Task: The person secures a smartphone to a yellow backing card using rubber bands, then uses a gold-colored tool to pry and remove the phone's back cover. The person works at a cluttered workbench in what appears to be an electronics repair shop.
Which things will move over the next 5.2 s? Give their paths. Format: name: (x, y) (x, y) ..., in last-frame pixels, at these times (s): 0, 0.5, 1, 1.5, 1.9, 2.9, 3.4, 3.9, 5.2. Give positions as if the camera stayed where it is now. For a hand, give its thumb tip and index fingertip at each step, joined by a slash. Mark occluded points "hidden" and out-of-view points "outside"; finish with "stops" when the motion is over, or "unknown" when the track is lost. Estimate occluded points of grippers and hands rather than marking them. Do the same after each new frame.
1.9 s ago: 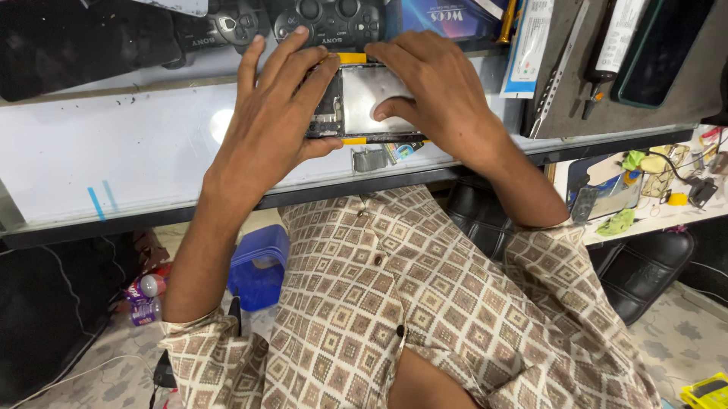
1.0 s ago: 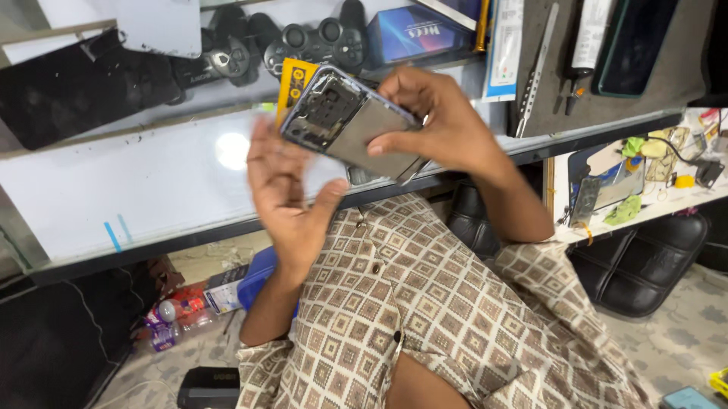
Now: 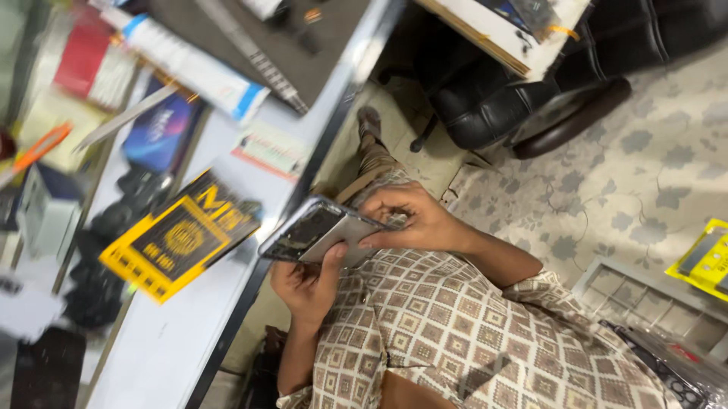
smartphone with exposed back and yellow-printed screen film: (324, 233) (418, 178) (461, 131) (478, 129) (484, 126) (387, 255) (391, 223) (460, 40) (461, 36)
left hand: (336, 248)/(320, 231) (430, 189)/(420, 177) (461, 135)/(453, 124) (463, 139)/(467, 114) (471, 133)/(472, 112) (386, 243)/(372, 240) (398, 210)/(381, 207) (446, 52)/(438, 45) (467, 40)/(463, 36)
right hand: (367, 247)/(363, 223) (449, 188)/(447, 171) (465, 90)/(467, 83) (455, 88)/(454, 83) (448, 87)/(448, 81) unknown

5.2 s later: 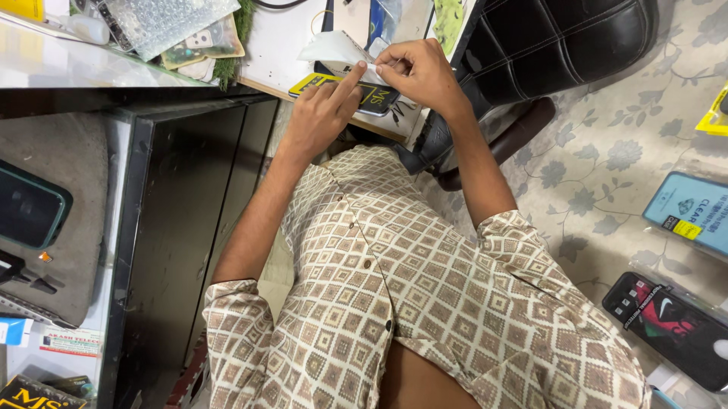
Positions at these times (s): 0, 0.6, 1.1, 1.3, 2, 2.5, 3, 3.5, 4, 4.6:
smartphone with exposed back and yellow-printed screen film: (347, 94) (354, 99) (348, 100) (350, 104) (351, 109) (354, 105) (354, 101) (354, 99) (356, 75) (345, 89)
white plastic bag: (344, 55) (343, 60) (364, 63) (383, 47) (362, 48) (368, 52) (360, 54) (356, 56) (360, 52) (344, 60)
bunch of yellow rubber bands: hidden hidden hidden hidden hidden hidden hidden (374, 50) (414, 16) (440, 6)
left hand: (354, 97)/(349, 94) (351, 110)/(354, 98) (349, 114)/(352, 101) (350, 116)/(353, 105) (356, 122)/(355, 113) (359, 115)/(359, 104) (359, 110)/(359, 99) (360, 103)/(358, 93) (352, 80)/(352, 70) (333, 88)/(337, 85)
right hand: (377, 66)/(377, 62) (369, 95)/(371, 89) (378, 61)/(378, 67) outside (339, 35)/(336, 25) (359, 64)/(363, 55) (376, 57)/(370, 40) (374, 45)/(373, 24) outside outside

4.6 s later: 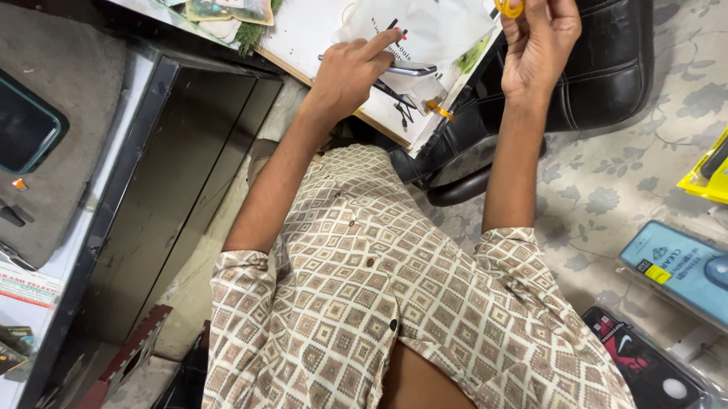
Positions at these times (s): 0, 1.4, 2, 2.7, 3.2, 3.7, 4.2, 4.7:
smartphone with exposed back and yellow-printed screen film: (387, 70) outside outside (2, 329) outside outside outside outside
white plastic bag: (415, 32) outside stops
bunch of yellow rubber bands: (510, 7) outside outside outside outside outside stops
left hand: (375, 66)/(380, 65) outside outside outside outside outside outside outside
right hand: outside outside (8, 385)/(2, 324) (12, 354)/outside (2, 363)/outside (11, 365)/outside outside outside

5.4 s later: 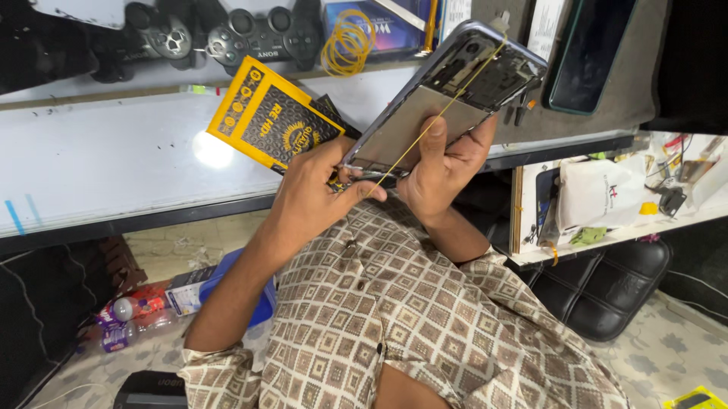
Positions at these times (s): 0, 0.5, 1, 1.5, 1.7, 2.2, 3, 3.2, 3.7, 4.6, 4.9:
smartphone with exposed back and yellow-printed screen film: (441, 108) (444, 80) (473, 72) (443, 90) (475, 89) (462, 107) (411, 118) (407, 124) (379, 150) (374, 143) (396, 114)
yellow rubber band: (441, 114) (438, 98) (462, 80) (436, 94) (467, 94) (453, 107) (397, 123) (390, 129) (397, 107) (400, 114) (433, 86)
yellow rubber band: hidden hidden hidden hidden hidden hidden (255, 106) (263, 146) (320, 152) (363, 142) (393, 121)
left hand: (381, 191)/(360, 161) (371, 202)/(360, 190) (341, 175)/(326, 165) (373, 173)/(361, 128) (340, 127)/(339, 93) (380, 27)/(377, 22) (244, 110)/(250, 118) (259, 153)/(266, 140) (351, 172)/(314, 91) (381, 192)/(337, 111) (378, 198)/(338, 124)
right hand: (437, 116)/(467, 86) (453, 89)/(463, 59) (492, 75)/(488, 47) (450, 97)/(457, 74) (480, 102)/(497, 73) (463, 115)/(481, 83) (456, 111)/(384, 94) (448, 103)/(373, 94) (376, 150)/(383, 110) (368, 150)/(382, 121) (390, 122)/(406, 92)

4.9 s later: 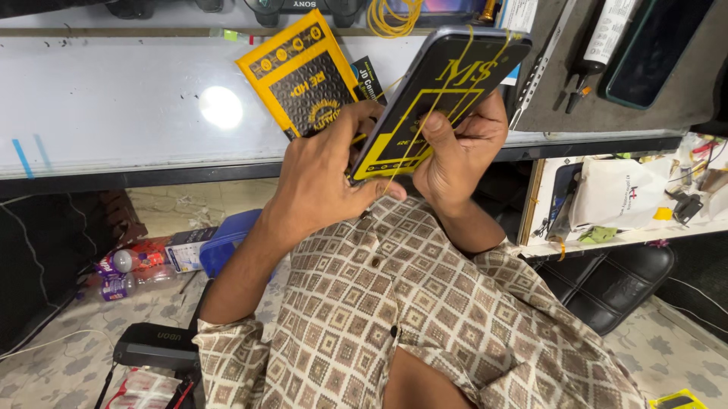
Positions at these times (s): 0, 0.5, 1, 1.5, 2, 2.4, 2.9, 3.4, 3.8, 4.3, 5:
smartphone with exposed back and yellow-printed screen film: (438, 105) (460, 100) (470, 89) (484, 98) (493, 99) (490, 93) (467, 85) (468, 153) (480, 147) (482, 147) (483, 126)
yellow rubber band: (483, 77) (528, 70) (532, 54) hidden hidden hidden hidden hidden hidden hidden hidden
yellow rubber band: (432, 111) (479, 78) (504, 51) hidden hidden hidden hidden hidden hidden hidden hidden
yellow rubber band: hidden hidden hidden hidden hidden hidden hidden hidden hidden (406, 25) (440, 76)
left hand: (406, 193)/(372, 110) (361, 157)/(327, 128) (388, 168)/(376, 135) (406, 165)/(400, 139) (422, 159)/(416, 140) (419, 155)/(408, 135) (404, 143)/(395, 113) (438, 179)/(445, 139) (411, 30)/(413, 19) (418, 26)/(411, 17) (449, 108)/(459, 32)
right hand: (431, 114)/(451, 81) (455, 115)/(481, 74) (469, 94)/(491, 59) (472, 113)/(491, 43) (467, 133)/(491, 57) (463, 124)/(488, 50) (477, 166)/(592, 69) (431, 176)/(440, 144) (440, 172)/(489, 112) (438, 169)/(486, 103) (443, 156)/(489, 90)

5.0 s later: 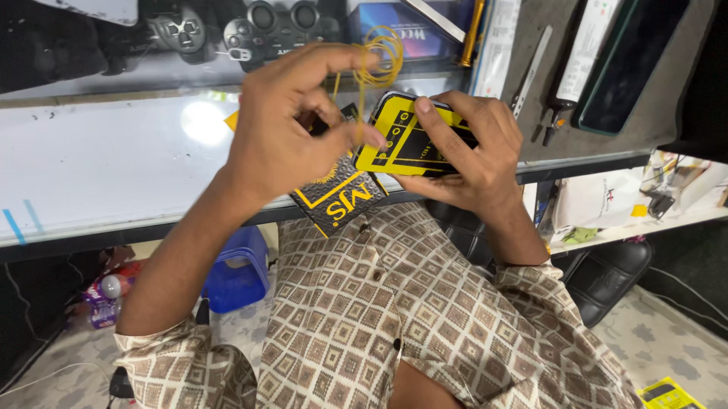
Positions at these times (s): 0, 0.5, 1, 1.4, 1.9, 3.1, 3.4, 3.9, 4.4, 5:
smartphone with exposed back and yellow-printed screen film: (421, 136) (418, 132) (455, 83) (409, 60) (405, 75) (368, 123) (360, 152) (452, 128) (477, 139) (465, 153)
yellow and black MJS backing card: (318, 182) (318, 182) (318, 182) (318, 182) (318, 182) (318, 182) (236, 204) (321, 141) stops
yellow rubber band: (359, 97) (395, 140) (402, 133) (378, 161) (340, 150) (338, 116) (346, 151) (452, 107) (473, 127) (474, 108)
left hand: (375, 128)/(370, 52) (402, 194)/(387, 87) (357, 193)/(333, 208) (400, 268)/(402, 254) (346, 242)/(228, 186) (329, 188)/(338, 135) (325, 187)/(328, 216) (307, 92)/(297, 68) outside (401, 45)/(403, 37)
right hand: (389, 168)/(419, 102) (387, 156)/(430, 96) (410, 117)/(507, 29) (374, 123)/outside (349, 126)/(444, 21) (345, 164)/(380, 74) (346, 194)/(358, 108) (424, 177)/(473, 89) (452, 192)/(486, 105) (505, 163)/(448, 107)

